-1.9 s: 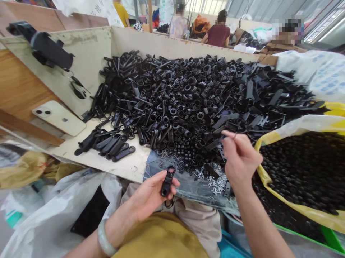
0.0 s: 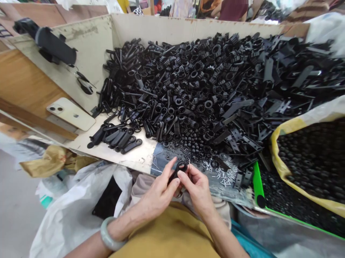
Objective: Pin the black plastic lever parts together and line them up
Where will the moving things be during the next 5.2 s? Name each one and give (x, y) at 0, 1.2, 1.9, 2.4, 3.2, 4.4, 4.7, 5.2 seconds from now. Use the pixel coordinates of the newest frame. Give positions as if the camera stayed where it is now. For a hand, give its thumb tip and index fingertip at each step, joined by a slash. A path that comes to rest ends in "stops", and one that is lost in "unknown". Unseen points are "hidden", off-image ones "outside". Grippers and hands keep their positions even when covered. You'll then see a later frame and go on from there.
black plastic ring-ended lever: (178, 174) (180, 174) (135, 152) (125, 139) (125, 142) stops
black plastic ring-ended lever: hidden hidden hidden (157, 124) (164, 173) (160, 170) (170, 176) (176, 182)
left hand: (179, 180)/(177, 160) (178, 178)/(177, 181) (135, 153)/(138, 153) (127, 142)/(132, 132) (172, 164)/(176, 165) (162, 161)/(168, 160) (175, 169)/(180, 170) (179, 179)/(183, 187)
right hand: (179, 172)/(180, 175) (176, 172)/(176, 173) (169, 168)/(168, 158) (157, 125)/(156, 121) (186, 157)/(181, 154) (172, 163)/(171, 163) (181, 173)/(174, 164) (191, 184)/(177, 174)

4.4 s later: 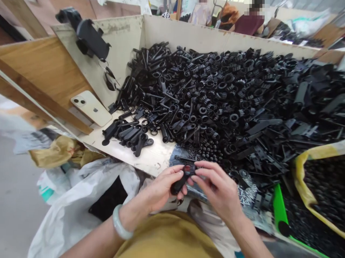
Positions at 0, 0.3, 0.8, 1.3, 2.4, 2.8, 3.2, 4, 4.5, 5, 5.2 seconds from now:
black plastic ring-ended lever: (182, 180) (193, 187) (199, 195) (202, 200) (189, 191) (180, 157) (165, 151) (196, 178) (190, 175) (186, 180) (182, 174)
thin metal pin tool: hidden hidden hidden hidden hidden (223, 176) hidden hidden (212, 177) (200, 183) (197, 177)
left hand: (187, 171)/(190, 170) (200, 181)/(201, 182) (201, 192)/(206, 202) (208, 205)/(214, 195) (201, 198)/(199, 192) (180, 161)/(180, 156) (170, 154)/(165, 157) (193, 179)/(195, 180) (192, 175)/(193, 177) (191, 181)/(187, 188) (189, 175)/(183, 182)
right hand: (196, 174)/(194, 173) (204, 186)/(199, 175) (213, 199)/(202, 187) (213, 198)/(204, 182) (198, 185)/(190, 177) (221, 176)/(215, 175) (210, 175)/(203, 176) (214, 177)/(208, 177) (204, 174)/(202, 183) (198, 181)/(196, 185) (197, 179)/(193, 178)

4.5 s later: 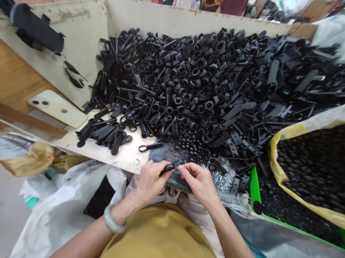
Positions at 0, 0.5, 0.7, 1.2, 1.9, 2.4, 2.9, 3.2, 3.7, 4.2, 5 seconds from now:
black plastic ring-ended lever: (168, 168) (162, 174) (159, 168) (156, 167) (154, 165) (153, 165) (160, 168) (161, 169) (163, 169) (168, 171) (171, 175)
thin metal pin tool: (188, 168) (176, 175) (174, 169) (177, 161) (176, 157) (191, 159) (189, 162) (189, 172) (192, 172) (194, 174) (180, 176)
left hand: (170, 168)/(171, 170) (167, 174)/(164, 181) (165, 169)/(159, 177) (163, 167)/(158, 174) (164, 163)/(158, 171) (166, 162)/(162, 169) (174, 166)/(169, 172) (176, 167)/(171, 171) (176, 168)/(171, 173) (181, 171)/(174, 174) (177, 186)/(177, 180)
right hand: (179, 166)/(179, 175) (173, 174)/(172, 178) (174, 172)/(171, 171) (181, 162)/(181, 164) (177, 161)/(177, 163) (177, 162)/(176, 165) (177, 167)/(175, 168) (176, 168)/(174, 171) (180, 171)/(175, 169) (182, 174)/(179, 172) (179, 175)/(176, 173)

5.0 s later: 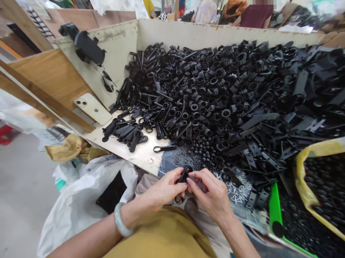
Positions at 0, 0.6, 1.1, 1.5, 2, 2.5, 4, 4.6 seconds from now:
black plastic ring-ended lever: (184, 176) (181, 177) (181, 173) (181, 174) (181, 175) (180, 173) (174, 170) (180, 171)
left hand: (189, 188)/(189, 182) (189, 182)/(187, 186) (187, 176)/(185, 181) (185, 177)/(185, 184) (185, 177)/(185, 182) (184, 176)/(184, 180) (186, 168)/(183, 160) (184, 166)/(186, 161)
right hand: (192, 178)/(189, 176) (191, 184)/(183, 181) (200, 186)/(190, 179) (196, 187)/(184, 179) (194, 186)/(181, 179) (190, 187)/(181, 184) (195, 188)/(189, 178) (188, 188)/(184, 181)

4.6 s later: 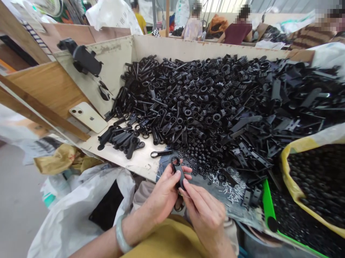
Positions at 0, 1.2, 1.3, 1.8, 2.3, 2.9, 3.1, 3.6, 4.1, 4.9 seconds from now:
black plastic ring-ended lever: (178, 174) (181, 173) (189, 179) (143, 156) (133, 145) stops
black plastic ring-ended lever: (162, 153) (162, 153) (162, 153) (162, 153) (159, 152) (172, 178) (176, 183) (180, 187) (179, 194) (182, 192)
thin metal pin tool: hidden hidden hidden hidden hidden (213, 173) (213, 164) hidden hidden hidden
left hand: (182, 169)/(183, 164) (187, 178)/(190, 181) (191, 186)/(193, 190) (143, 157)/(145, 153) (137, 146)/(135, 139) (176, 163)/(178, 160) (180, 167)/(187, 169) (190, 172)/(190, 173) (193, 195)/(193, 188) (189, 198)/(191, 194)
right hand: (187, 190)/(182, 183) (188, 178)/(190, 172) (184, 180)/(182, 173) (167, 165)/(166, 158) (167, 155)/(169, 160) (212, 171)/(209, 169) (213, 166)/(210, 168) (191, 184)/(190, 186) (197, 184)/(191, 178) (193, 190)/(187, 189)

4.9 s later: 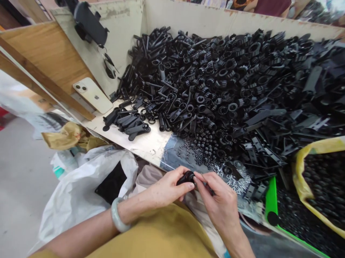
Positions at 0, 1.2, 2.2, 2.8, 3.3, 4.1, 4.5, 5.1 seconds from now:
black plastic ring-ended lever: (186, 178) (182, 181) (177, 178) (186, 167) (186, 172) (183, 166) (176, 163) (178, 163)
thin metal pin tool: hidden hidden (193, 172) (198, 168) (202, 165) (207, 168) (199, 165) (205, 163)
left hand: (193, 185)/(194, 182) (173, 184)/(182, 186) (183, 187)/(182, 178) (183, 167)/(182, 171) (180, 170)/(184, 172) (181, 166)/(180, 172) (182, 164)/(175, 171) (195, 166)/(187, 169)
right hand: (198, 178)/(192, 176) (188, 179)/(185, 180) (183, 175)/(178, 167) (214, 171)/(209, 171) (202, 165)/(198, 167) (206, 170)/(200, 169) (202, 169)/(197, 171) (193, 165)/(189, 167)

